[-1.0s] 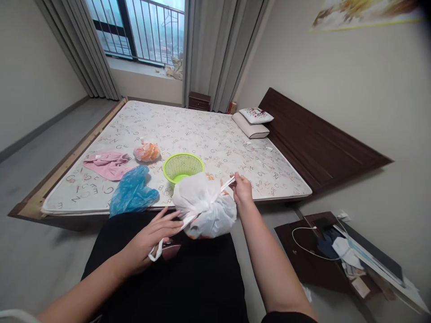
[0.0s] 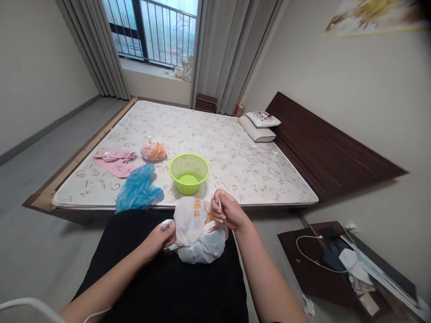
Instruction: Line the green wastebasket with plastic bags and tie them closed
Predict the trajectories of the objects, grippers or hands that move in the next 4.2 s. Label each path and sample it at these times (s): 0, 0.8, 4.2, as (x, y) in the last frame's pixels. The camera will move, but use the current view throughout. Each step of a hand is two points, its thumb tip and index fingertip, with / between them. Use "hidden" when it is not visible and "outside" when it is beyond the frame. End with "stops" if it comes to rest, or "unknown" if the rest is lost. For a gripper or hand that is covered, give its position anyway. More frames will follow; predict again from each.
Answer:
white plastic bag with handles: (199, 231) (189, 236) (150, 190)
pink cloth: (117, 162) (117, 162) (197, 172)
left hand: (176, 222)/(170, 235) (161, 214)/(156, 230) (180, 165)/(183, 166)
right hand: (218, 193)/(216, 202) (205, 203)/(205, 209) (215, 209)/(212, 208)

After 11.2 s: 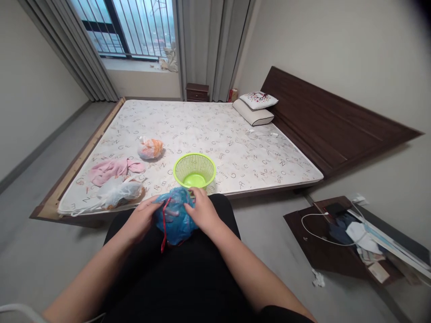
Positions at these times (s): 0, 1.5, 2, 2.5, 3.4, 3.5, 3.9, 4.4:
blue plastic bag: (175, 215) (189, 159) (203, 184) (205, 185) (191, 176) (191, 177) (191, 175) (190, 181)
left hand: (166, 201)/(171, 198) (188, 150)/(176, 139) (206, 177)/(203, 182) (204, 179)/(203, 178) unknown
right hand: (187, 203)/(188, 189) (227, 169)/(223, 165) (220, 186)/(218, 184) (224, 184)/(222, 182) (224, 174)/(220, 176) (223, 174)/(220, 177) (219, 168)/(219, 167) (213, 165)/(212, 166)

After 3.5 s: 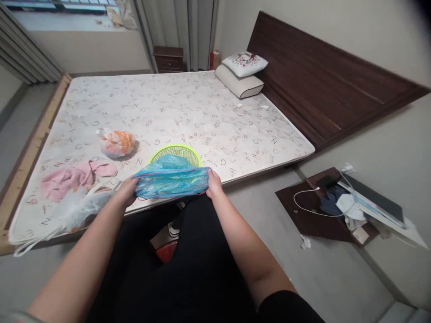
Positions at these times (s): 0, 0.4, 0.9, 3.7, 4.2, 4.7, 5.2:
green wastebasket: (175, 161) (175, 161) (171, 189) (150, 222) (146, 231) (153, 221) (156, 216)
blue plastic bag: (171, 179) (171, 175) (171, 183) (149, 213) (149, 229) (150, 214) (149, 211)
left hand: (147, 179)/(147, 175) (142, 174)/(140, 164) (148, 169)/(150, 170) (168, 226)/(170, 223) unknown
right hand: (209, 168)/(206, 172) (204, 162)/(204, 159) (196, 160)/(196, 160) (178, 202)/(182, 204) (176, 205)/(181, 207) (180, 202)/(185, 204) (179, 201)/(184, 203)

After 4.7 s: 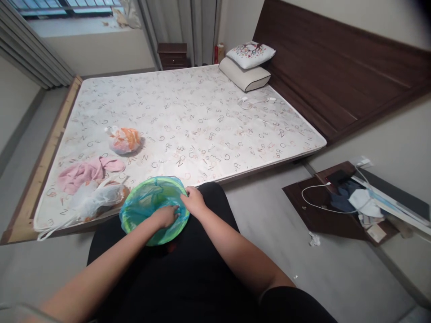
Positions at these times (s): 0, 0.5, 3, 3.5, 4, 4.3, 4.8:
green wastebasket: (155, 210) (155, 207) (166, 176) (166, 175) (165, 176) (169, 178) (170, 180)
blue plastic bag: (154, 205) (153, 203) (164, 172) (164, 171) (163, 175) (168, 177) (173, 177)
small orange and white bag: (125, 140) (125, 140) hidden hidden (173, 177) (167, 183) (156, 189)
left hand: (180, 212)/(180, 207) (177, 202)/(177, 201) unknown
right hand: (183, 195)/(188, 197) (182, 194)/(187, 195) (185, 183)/(191, 177) (195, 176)/(193, 173) (192, 168)/(189, 171) (191, 183)/(189, 185) (200, 185)/(201, 188)

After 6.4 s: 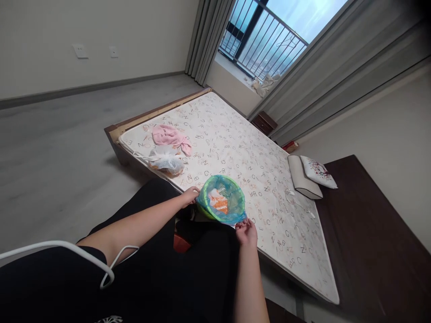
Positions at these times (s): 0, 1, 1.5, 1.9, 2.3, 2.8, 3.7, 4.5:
green wastebasket: (221, 200) (213, 197) (207, 197) (206, 193) (204, 197) (200, 204) (197, 220) (199, 212)
blue plastic bag: (225, 200) (214, 198) (207, 196) (207, 191) (204, 196) (199, 204) (195, 221) (199, 213)
small orange and white bag: (218, 201) (210, 199) (206, 198) (206, 195) (205, 199) (203, 204) (205, 217) (204, 208)
left hand: (203, 196)/(201, 193) (196, 183)/(192, 180) (189, 179)/(188, 179) (186, 186)/(180, 183) (188, 178)/(184, 177) (194, 178)/(184, 178) (198, 187)/(192, 187) (210, 184)/(209, 185)
right hand: (247, 215)/(248, 220) (219, 219)/(220, 211) (229, 215)/(228, 218) (231, 196)/(229, 202) (227, 204)/(227, 202) (227, 211)/(223, 216) (231, 229)/(227, 224) (224, 212)/(225, 204)

